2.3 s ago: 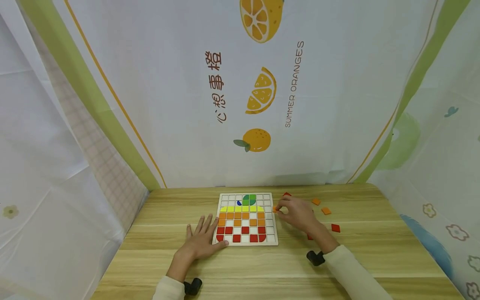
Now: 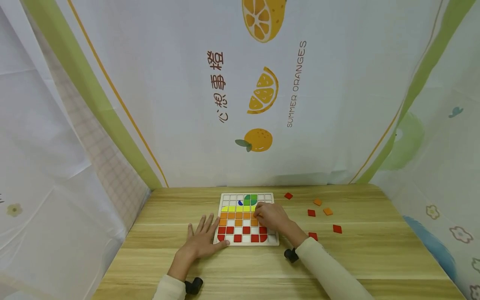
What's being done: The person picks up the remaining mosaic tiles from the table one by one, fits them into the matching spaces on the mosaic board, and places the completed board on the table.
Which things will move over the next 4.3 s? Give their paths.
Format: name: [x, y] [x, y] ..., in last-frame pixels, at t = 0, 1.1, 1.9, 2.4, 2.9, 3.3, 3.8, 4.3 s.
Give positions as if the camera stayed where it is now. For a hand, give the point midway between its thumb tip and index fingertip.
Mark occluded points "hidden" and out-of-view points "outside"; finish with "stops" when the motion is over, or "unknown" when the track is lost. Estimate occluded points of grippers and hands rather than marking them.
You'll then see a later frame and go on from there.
right hand: [251, 219] [260, 218] [285, 214] [303, 213] [319, 211] [326, 213] [325, 217] [326, 217]

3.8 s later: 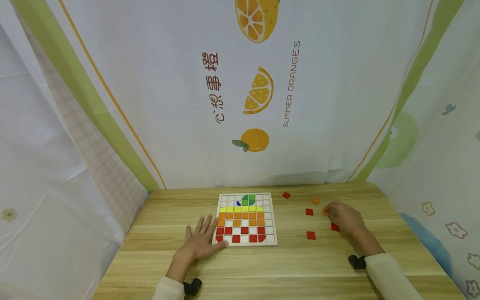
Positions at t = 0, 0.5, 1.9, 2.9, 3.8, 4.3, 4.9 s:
orange square tile: [325, 212] [326, 212] [309, 210] [280, 212] [259, 214] [253, 215] [244, 216]
right hand: [323, 216] [324, 216] [307, 214] [279, 216] [256, 219] [250, 218] [241, 219]

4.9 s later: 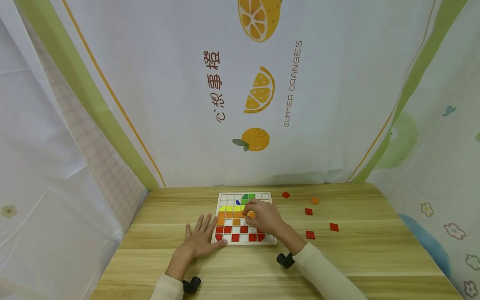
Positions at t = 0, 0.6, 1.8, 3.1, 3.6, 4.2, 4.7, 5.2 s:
orange square tile: [244, 215] [234, 217] [228, 222] stops
right hand: [241, 218] [230, 221] [226, 225] [234, 224] [246, 221] [265, 218] [280, 212] [291, 209]

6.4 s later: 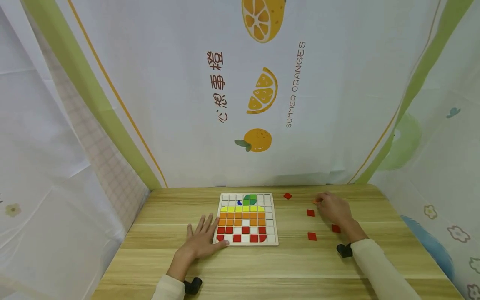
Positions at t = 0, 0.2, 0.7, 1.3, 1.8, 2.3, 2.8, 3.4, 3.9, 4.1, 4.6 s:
orange square tile: [317, 201] [316, 201] [317, 202] [317, 202] [315, 203] [310, 203] [306, 202] [298, 202] [286, 203] [283, 205] [272, 209]
right hand: [313, 204] [313, 204] [313, 206] [313, 206] [312, 206] [307, 206] [301, 206] [294, 207] [284, 208] [280, 209] [270, 214]

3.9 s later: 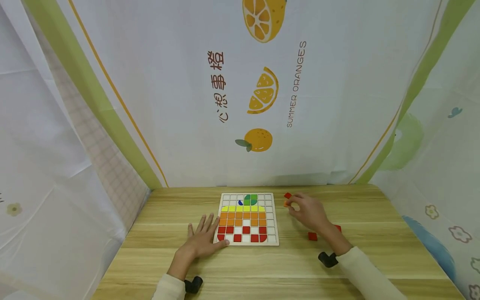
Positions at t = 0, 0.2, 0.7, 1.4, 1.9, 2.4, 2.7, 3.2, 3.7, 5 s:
orange square tile: [287, 203] [284, 205] [273, 209] [256, 215] [248, 220] stops
right hand: [284, 208] [280, 209] [270, 214] [252, 220] [245, 223] [242, 225] [243, 226] [244, 226] [246, 226] [272, 210]

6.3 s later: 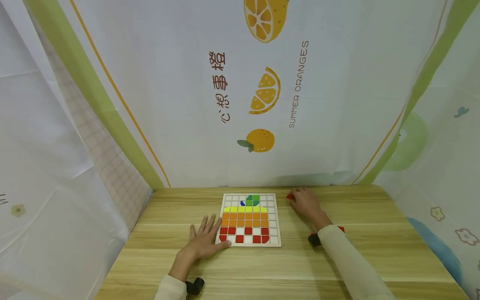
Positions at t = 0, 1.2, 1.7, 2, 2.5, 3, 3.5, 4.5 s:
red square tile: [290, 197] [290, 200] [289, 202] [287, 203] [283, 206] [278, 209] [270, 209] [252, 219]
right hand: [287, 199] [287, 203] [287, 204] [285, 206] [280, 210] [274, 213] [267, 216] [250, 224]

